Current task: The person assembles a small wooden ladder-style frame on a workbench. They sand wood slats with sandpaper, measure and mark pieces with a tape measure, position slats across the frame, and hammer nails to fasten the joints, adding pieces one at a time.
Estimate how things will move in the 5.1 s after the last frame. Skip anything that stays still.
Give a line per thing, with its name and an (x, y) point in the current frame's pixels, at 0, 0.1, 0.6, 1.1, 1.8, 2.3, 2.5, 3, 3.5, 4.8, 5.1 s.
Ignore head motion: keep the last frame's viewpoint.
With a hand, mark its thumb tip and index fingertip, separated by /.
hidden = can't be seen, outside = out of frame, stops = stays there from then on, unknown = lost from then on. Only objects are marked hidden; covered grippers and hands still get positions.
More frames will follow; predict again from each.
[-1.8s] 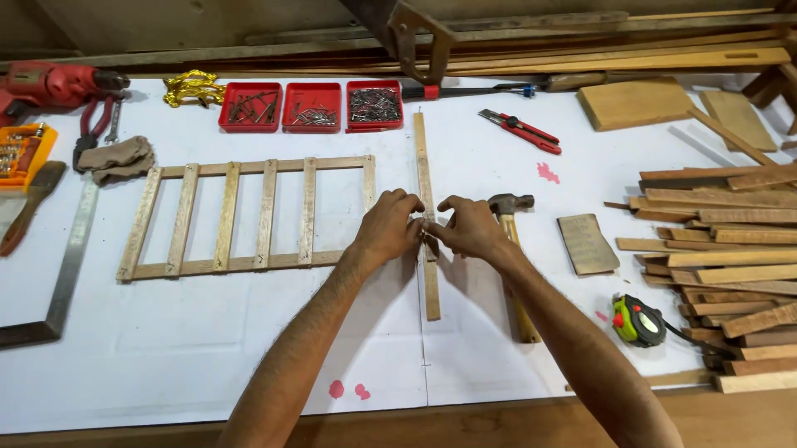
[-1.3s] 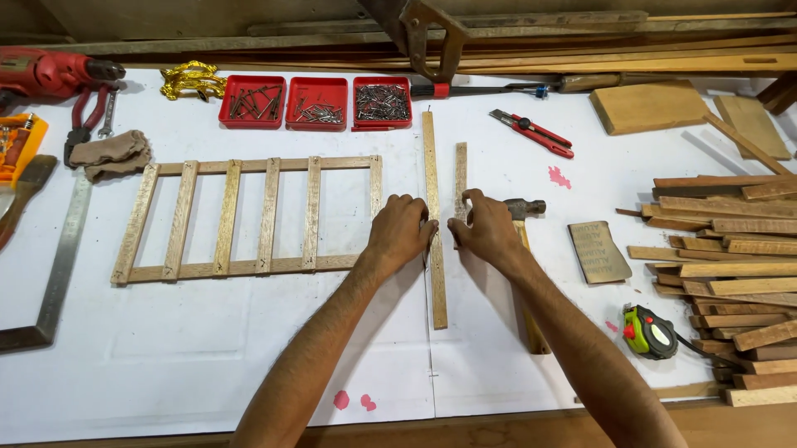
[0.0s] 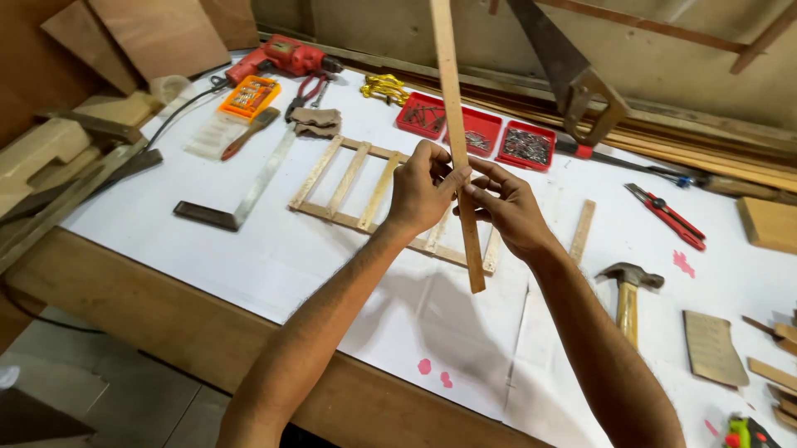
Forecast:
long wooden slat: (458, 147) (416, 141) (241, 184) (217, 221) (245, 229) (240, 244) stops
short wooden slat: (580, 236) (580, 236) (580, 236) (580, 236) (580, 236) (580, 236) (580, 236) (580, 236) (580, 236) (665, 196) (607, 168)
left hand: (469, 168)/(447, 165) (429, 164)/(404, 143) (228, 190)/(159, 152) (198, 226)/(139, 195) (215, 229)/(181, 208) (246, 198)/(217, 165) (316, 186)/(295, 150) (495, 208)/(491, 170) (591, 258)/(596, 230) (644, 239)/(626, 220) (584, 215)/(578, 203)
right hand: (469, 187)/(462, 160) (430, 180)/(422, 157) (248, 204)/(242, 184) (221, 231)/(217, 218) (237, 232)/(233, 216) (270, 212)/(273, 193) (330, 213)/(336, 192) (511, 223)/(519, 218) (618, 242)/(629, 236) (647, 211)/(639, 205) (597, 193)/(594, 182)

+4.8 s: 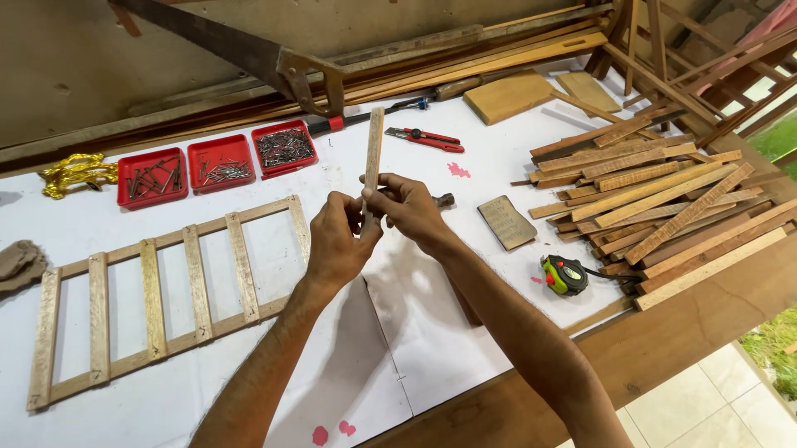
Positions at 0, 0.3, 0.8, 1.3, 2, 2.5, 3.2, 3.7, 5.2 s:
short wooden slat: (372, 168) (308, 178) (253, 237) (273, 271) (272, 266) (270, 266) (267, 265) (259, 264) (259, 264)
green and black tape measure: (564, 275) (564, 275) (564, 275) (564, 275) (564, 275) (564, 275) (564, 275) (564, 275) (510, 256)
left hand: (379, 217)/(356, 211) (313, 237)/(302, 228) (238, 274)/(224, 257) (250, 297)/(245, 271) (265, 297)/(256, 260) (267, 296)/(255, 256) (268, 295)/(256, 256) (286, 260)/(282, 234) (489, 253)/(490, 238)
right hand: (367, 191)/(363, 184) (310, 210)/(307, 196) (248, 245)/(248, 237) (267, 277)/(278, 260) (275, 269)/(283, 252) (275, 267)/(281, 252) (274, 267)/(279, 251) (309, 240)/(314, 223) (497, 281)/(503, 238)

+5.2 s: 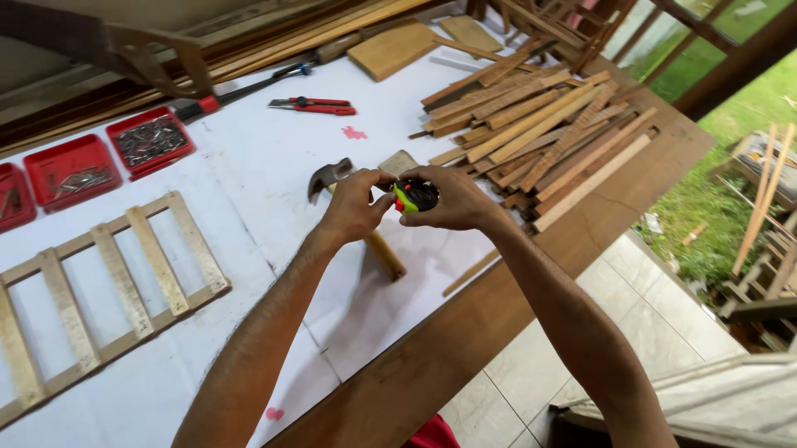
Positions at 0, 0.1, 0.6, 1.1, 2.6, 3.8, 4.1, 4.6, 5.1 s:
green and black tape measure: (416, 195) (386, 193) (227, 242) (269, 238) (276, 246) (320, 215) (395, 207) (413, 219) (448, 218)
left hand: (396, 197)/(396, 182) (365, 194)/(364, 180) (202, 259)/(199, 250) (202, 275)/(194, 274) (197, 286)/(193, 283) (290, 220)/(287, 208) (378, 208)/(379, 196) (392, 212)/(393, 202) (254, 235)/(245, 224)
right hand: (404, 222)/(405, 179) (375, 221)/(372, 179) (198, 279)/(202, 248) (250, 264)/(237, 245) (259, 268)/(245, 251) (291, 237)/(289, 203) (379, 221)/(383, 192) (398, 222)/(398, 196) (270, 241)/(267, 224)

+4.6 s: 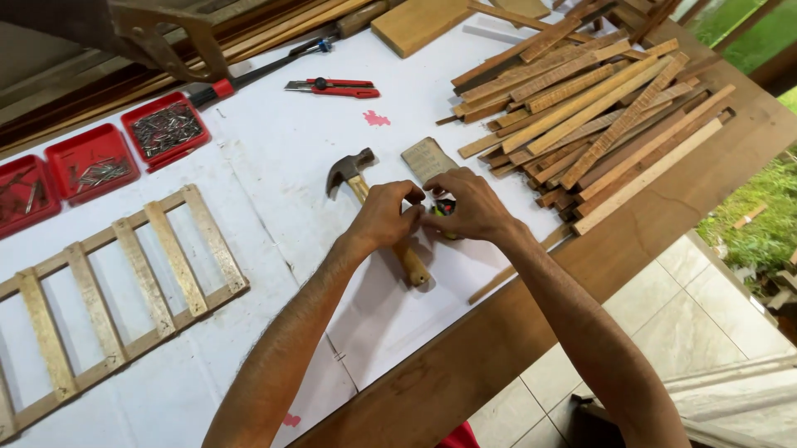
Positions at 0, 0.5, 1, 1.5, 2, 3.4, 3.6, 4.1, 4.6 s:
short wooden slat: (176, 258) (176, 258) (182, 262) (188, 252) (191, 250) (177, 256) stops
green and black tape measure: (443, 212) (478, 213) stops
left hand: (420, 208)/(422, 196) (270, 232)/(262, 220) (206, 323)/(183, 283) (211, 315)/(191, 280) (213, 313)/(191, 279) (127, 158)/(121, 135) (127, 158)/(122, 135) (117, 159)/(121, 134) (100, 153)/(87, 128)
right hand: (426, 219)/(427, 190) (287, 239)/(285, 220) (216, 305)/(189, 259) (225, 309)/(202, 261) (231, 308)/(203, 261) (197, 143)/(185, 136) (199, 140)/(192, 138) (179, 117)/(184, 118) (140, 126)/(131, 110)

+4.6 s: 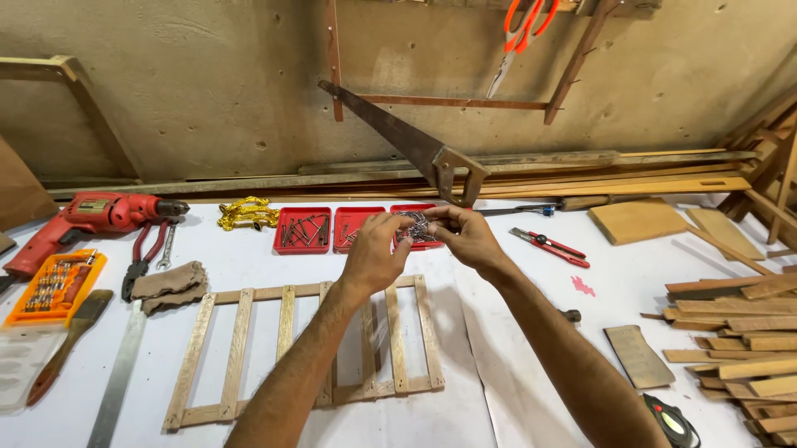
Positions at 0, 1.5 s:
wooden-handled claw hammer: (570, 319) (559, 350)
small metal nail: (425, 220) (521, 308)
left hand: (410, 240)/(410, 221) (522, 312)/(518, 309)
right hand: (428, 228)/(424, 215) (554, 347)/(564, 333)

